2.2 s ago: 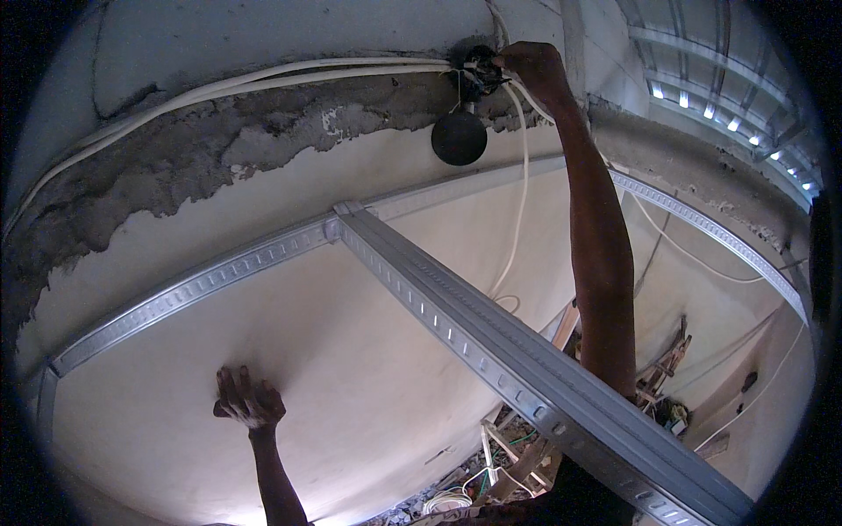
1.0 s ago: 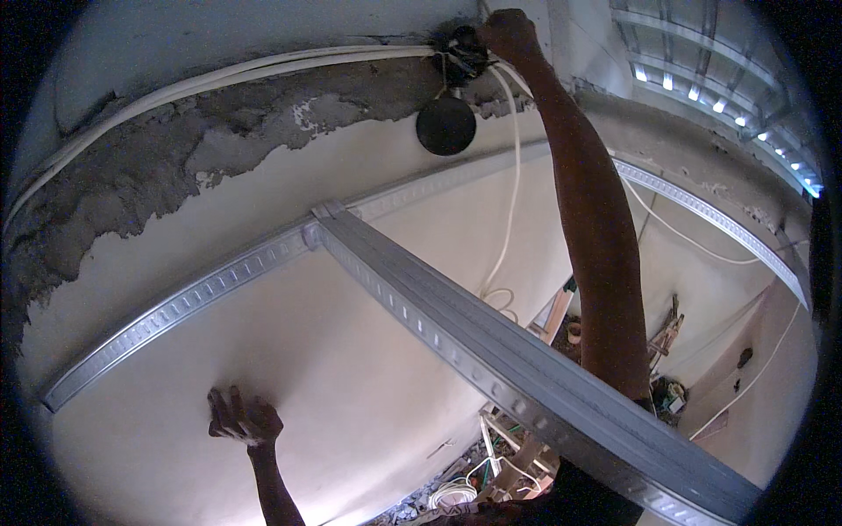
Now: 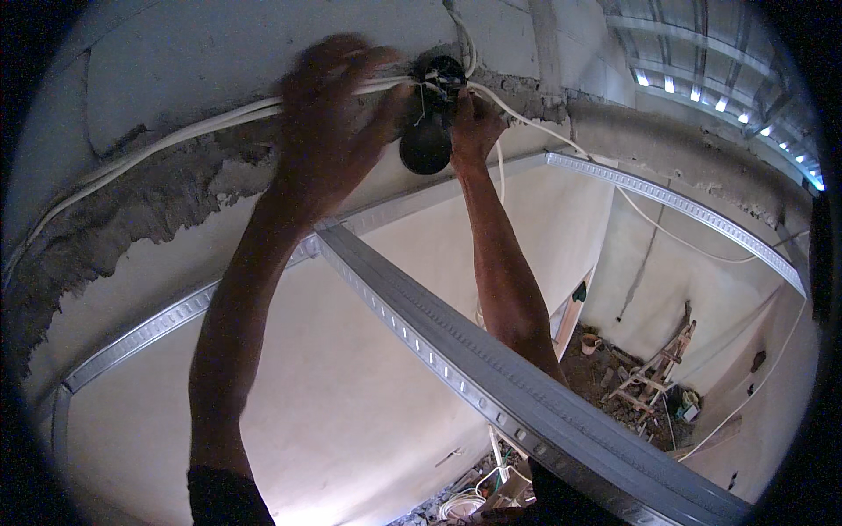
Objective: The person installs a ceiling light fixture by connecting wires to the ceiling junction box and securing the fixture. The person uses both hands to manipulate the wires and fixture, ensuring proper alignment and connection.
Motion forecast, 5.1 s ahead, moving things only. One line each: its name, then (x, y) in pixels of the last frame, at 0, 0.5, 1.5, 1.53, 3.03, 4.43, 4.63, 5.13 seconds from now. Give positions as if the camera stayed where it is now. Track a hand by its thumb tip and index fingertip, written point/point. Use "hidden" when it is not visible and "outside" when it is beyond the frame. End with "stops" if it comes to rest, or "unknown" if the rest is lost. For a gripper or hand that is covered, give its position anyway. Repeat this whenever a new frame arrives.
left hand: (413, 89)/(404, 58) (463, 90)/(472, 67) (460, 88)/(467, 76) (459, 88)/(466, 76) (452, 85)/(458, 76) (445, 88)/(453, 73) stops
right hand: (467, 91)/(460, 97) (470, 96)/(465, 90) (469, 87)/(460, 91) (468, 87)/(460, 92) (428, 111)/(426, 99) (471, 97)/(461, 85) (457, 114)/(458, 92) (451, 113)/(451, 90)

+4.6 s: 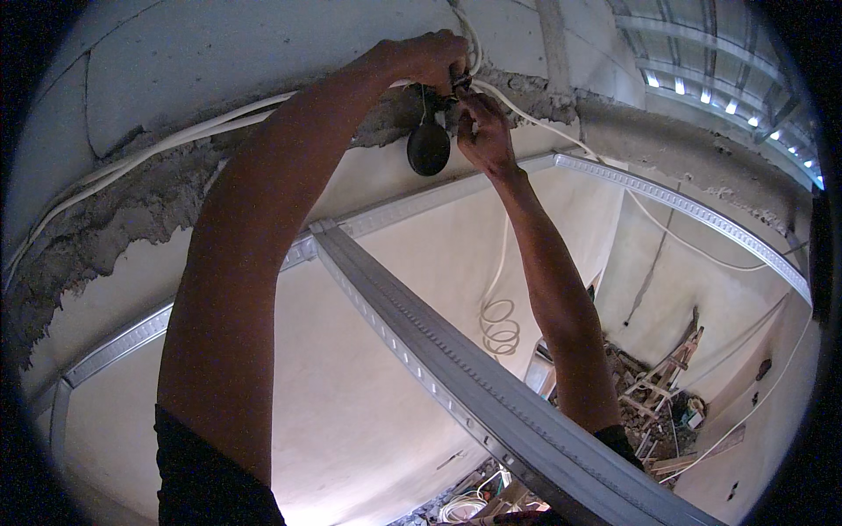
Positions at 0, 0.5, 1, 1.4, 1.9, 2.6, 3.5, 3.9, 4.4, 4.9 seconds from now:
left hand: (442, 87)/(454, 73) (445, 89)/(454, 66) (420, 94)/(432, 75) (423, 92)/(439, 79) (423, 86)/(438, 75) (436, 83)/(435, 78) (429, 83)/(434, 75) (420, 86)/(425, 79) (422, 80)/(427, 76) (432, 77)/(433, 75)
right hand: (458, 115)/(458, 92) (451, 114)/(451, 90) (478, 121)/(455, 87) (482, 128)/(461, 89) (487, 117)/(467, 84) (462, 93)/(461, 83) (468, 92)/(467, 89) (458, 91)/(462, 87) (462, 88)/(465, 93) (462, 101)/(467, 84)

